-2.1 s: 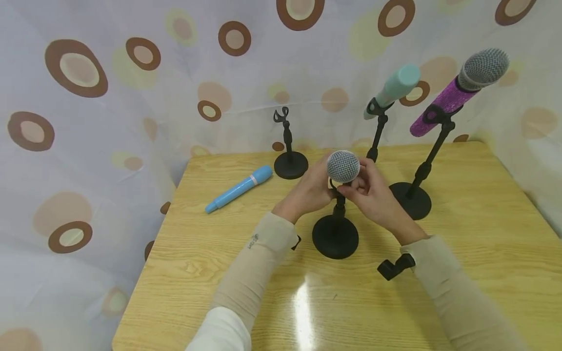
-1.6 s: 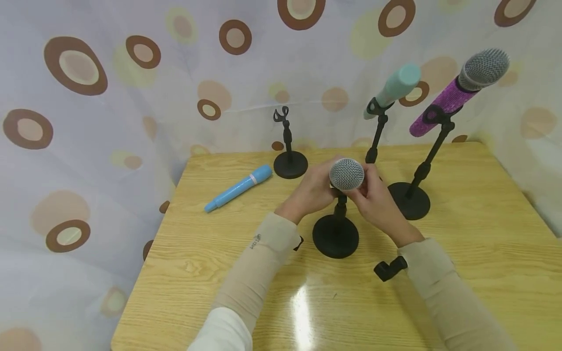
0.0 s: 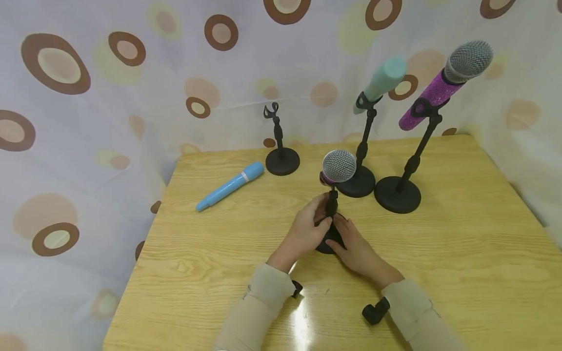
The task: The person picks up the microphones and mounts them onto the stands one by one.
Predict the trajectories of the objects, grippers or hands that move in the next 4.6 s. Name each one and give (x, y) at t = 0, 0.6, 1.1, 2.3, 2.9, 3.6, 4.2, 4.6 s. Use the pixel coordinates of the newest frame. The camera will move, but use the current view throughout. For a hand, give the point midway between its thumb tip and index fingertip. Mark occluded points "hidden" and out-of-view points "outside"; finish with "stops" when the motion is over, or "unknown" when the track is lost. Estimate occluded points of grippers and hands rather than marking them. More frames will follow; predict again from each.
left hand: (334, 200) (342, 202) (342, 202) (341, 198) (342, 201) (345, 199) (342, 195) (342, 192)

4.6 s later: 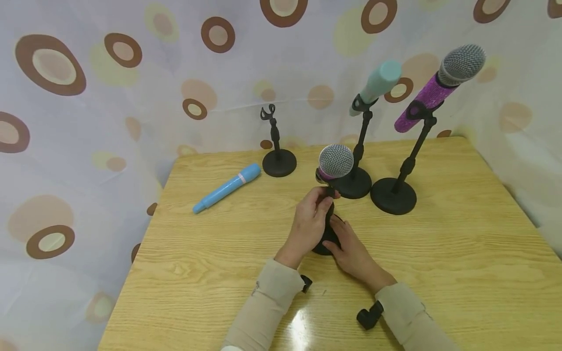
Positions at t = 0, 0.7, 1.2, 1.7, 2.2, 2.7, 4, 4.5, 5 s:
purple glitter microphone with silver mesh head: (335, 164) (337, 146) (338, 134) stops
left hand: (339, 194) (342, 183) (343, 176) (342, 175) (342, 174) (342, 175) (344, 178) (345, 179) (345, 187)

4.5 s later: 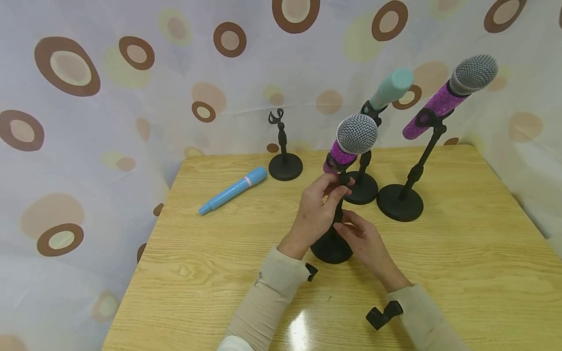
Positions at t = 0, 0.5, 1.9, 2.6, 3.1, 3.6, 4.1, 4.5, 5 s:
black round-base microphone stand: (338, 216) (338, 216) (339, 204) (336, 205) (340, 209) (338, 213) (337, 215) stops
left hand: (354, 184) (353, 192) (354, 209) (349, 205) (353, 208) (353, 215) (349, 216) (342, 222) (334, 246)
right hand: (340, 216) (339, 218) (336, 227) (335, 230) (330, 240) (329, 240) (331, 242) (331, 242) (341, 248)

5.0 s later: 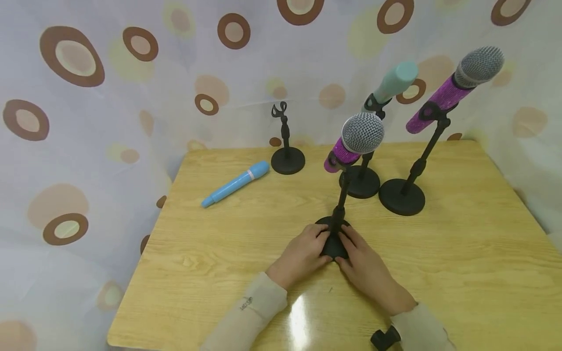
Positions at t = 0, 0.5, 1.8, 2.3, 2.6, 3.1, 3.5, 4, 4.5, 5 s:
purple glitter microphone with silver mesh head: (356, 140) (347, 122) (329, 85) (328, 77) stops
black round-base microphone stand: (339, 212) (334, 194) (323, 156) (322, 149) stops
black round-base microphone stand: (286, 141) (286, 141) (286, 141) (286, 141) (285, 139) (285, 139) (284, 140) (279, 150) (278, 161) (284, 175)
left hand: (336, 240) (332, 224) (321, 186) (319, 179) (303, 173) (296, 173) (296, 175) (291, 182) (290, 194) (294, 209)
right hand: (343, 241) (339, 225) (327, 188) (326, 182) (325, 183) (300, 172) (296, 172) (293, 182) (293, 195) (298, 209)

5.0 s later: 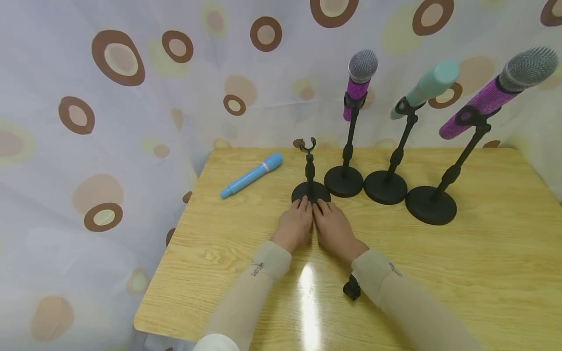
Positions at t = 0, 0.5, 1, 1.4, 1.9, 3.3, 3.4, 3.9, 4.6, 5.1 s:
black round-base microphone stand: (310, 176) (325, 192) (346, 208) (352, 210) stops
light blue microphone: (253, 175) (253, 175) (253, 175) (253, 175) (253, 175) (262, 179) (264, 179) (282, 172) (323, 156) (347, 146)
left hand: (316, 211) (328, 229) (346, 241) (351, 244) (332, 225) (262, 182) (263, 184) (282, 179) (327, 159) (345, 153)
right hand: (320, 211) (334, 228) (353, 242) (360, 244) stops

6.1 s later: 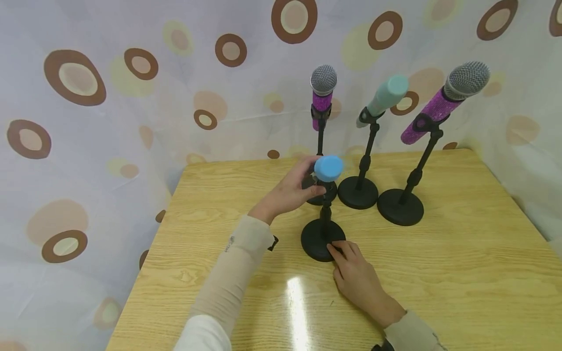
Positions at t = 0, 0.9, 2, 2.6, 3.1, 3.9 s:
light blue microphone: (328, 170) (330, 174) (332, 179) stops
left hand: (333, 174) (337, 181) (341, 188) (334, 187) (341, 207) (339, 211)
right hand: (336, 251) (335, 254) (335, 254) (336, 255) (337, 253) (332, 240)

